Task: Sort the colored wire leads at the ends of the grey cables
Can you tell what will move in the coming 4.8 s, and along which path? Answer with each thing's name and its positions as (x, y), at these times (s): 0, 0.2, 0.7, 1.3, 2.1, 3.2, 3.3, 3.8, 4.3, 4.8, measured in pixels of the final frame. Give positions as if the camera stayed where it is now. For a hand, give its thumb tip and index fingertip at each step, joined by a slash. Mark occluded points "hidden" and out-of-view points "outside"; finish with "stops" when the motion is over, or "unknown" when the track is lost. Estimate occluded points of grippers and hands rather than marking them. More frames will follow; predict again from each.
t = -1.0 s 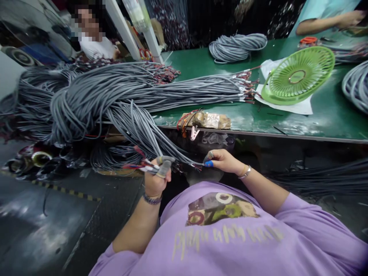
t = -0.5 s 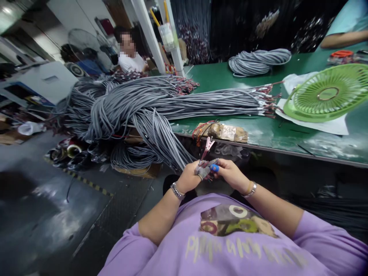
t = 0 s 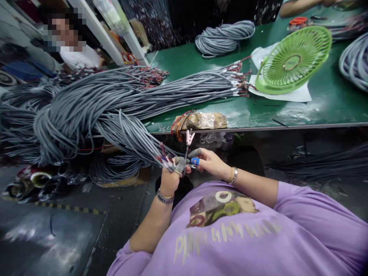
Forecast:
bundle of grey cables with colored leads: (140, 142) (141, 140) (140, 139) (139, 139) (139, 138) (140, 135) stops
left hand: (185, 160)/(187, 167) (190, 162)/(190, 169) (185, 157)/(186, 162) (185, 159)/(184, 164) (183, 158)/(184, 165) (190, 153)/(188, 159) (190, 153)/(188, 160) (191, 156)/(189, 164) (190, 152)/(189, 158) (190, 151)/(189, 157)
right hand: (190, 162)/(192, 158) (187, 158)/(194, 157) (192, 158)/(194, 158) (184, 158)/(187, 155) (189, 152)/(191, 154) (192, 126)/(186, 138) (192, 126)/(185, 137) (196, 127)/(184, 138) (192, 128)/(187, 141) (191, 126)/(185, 137)

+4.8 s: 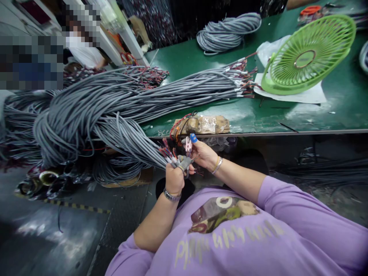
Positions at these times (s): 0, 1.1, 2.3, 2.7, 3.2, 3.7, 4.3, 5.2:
left hand: (189, 158)/(189, 164) (189, 158)/(189, 163) (188, 158)/(189, 163) (189, 158)/(189, 165) (185, 164)/(186, 168) (187, 161)/(187, 168) (187, 157)/(187, 164) (188, 168)/(189, 174)
right hand: (191, 132)/(185, 142) (192, 134)/(186, 143) (193, 132)/(188, 142) (192, 132)/(187, 140) (195, 138)/(189, 146) (195, 138)/(191, 150) (192, 132)/(187, 145) (189, 163)/(190, 163)

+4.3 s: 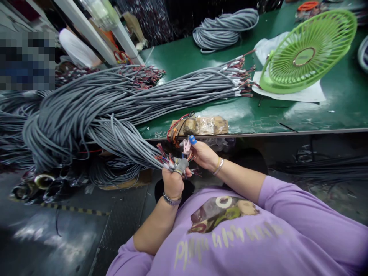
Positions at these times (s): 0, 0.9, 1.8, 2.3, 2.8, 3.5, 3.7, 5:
left hand: (185, 159)/(186, 166) (186, 171)/(187, 177) (186, 170)/(187, 176) (188, 170)/(189, 178) (186, 164)/(186, 172) (189, 158)/(190, 167) (189, 158)/(190, 168) (197, 177)/(194, 178)
right hand: (190, 134)/(185, 147) (187, 166)/(188, 166) (188, 167)/(190, 166) (191, 160)/(195, 161) (189, 141)/(186, 150) (190, 134)/(179, 146) (189, 134)/(178, 146) (187, 169)/(191, 169)

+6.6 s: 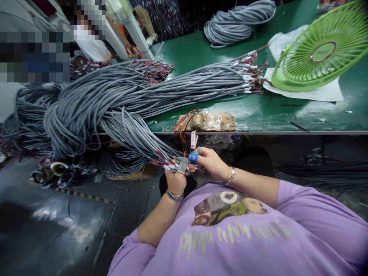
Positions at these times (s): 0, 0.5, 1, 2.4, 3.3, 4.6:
right hand: (189, 157)/(195, 159) (203, 142)/(200, 154) (197, 131)/(190, 143) (198, 133)/(197, 143) (199, 129)/(188, 141) (199, 130)/(189, 141)

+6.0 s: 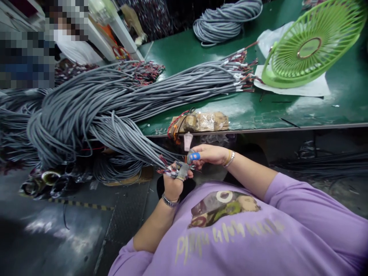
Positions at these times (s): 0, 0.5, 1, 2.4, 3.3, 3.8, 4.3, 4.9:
left hand: (187, 166)/(188, 170) (196, 171)/(193, 174) (188, 166)/(188, 169) (182, 164)/(183, 166) (182, 164)/(184, 168) (188, 159)/(188, 164) (190, 157)/(190, 162) (187, 156)/(189, 162)
right hand: (192, 159)/(192, 162) (189, 162)/(191, 162) (187, 164)/(191, 163) (195, 141)/(193, 151) (186, 162)/(190, 163) (190, 131)/(185, 144) (191, 129)/(184, 143) (191, 132)/(185, 144)

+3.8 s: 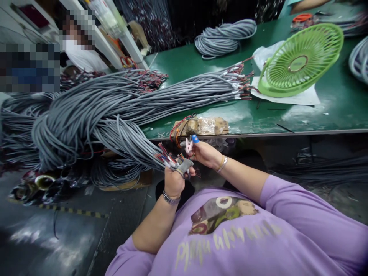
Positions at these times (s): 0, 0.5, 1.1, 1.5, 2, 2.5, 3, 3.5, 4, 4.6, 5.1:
bundle of grey cables with colored leads: (136, 143) (138, 143) (137, 141) (139, 141) (139, 141) (138, 141) (138, 142) (137, 142) (136, 149) (131, 156) (136, 150)
left hand: (190, 161)/(190, 166) (192, 159)/(191, 164) (189, 158)/(190, 164) (190, 158)/(191, 163) (190, 159)/(190, 163) (186, 158)/(187, 161) (187, 160)/(188, 163) (187, 164)/(187, 163) (194, 176)/(191, 165) (176, 192)/(178, 183) (191, 178)/(191, 171)
right hand: (192, 134)/(187, 147) (193, 132)/(185, 146) (193, 136)/(187, 146) (192, 131)/(185, 145) (196, 131)/(185, 144) (191, 136)/(186, 144) (193, 134)/(186, 145) (199, 137)/(195, 148) (191, 174)/(189, 170) (202, 170)/(199, 169) (190, 170)/(195, 170)

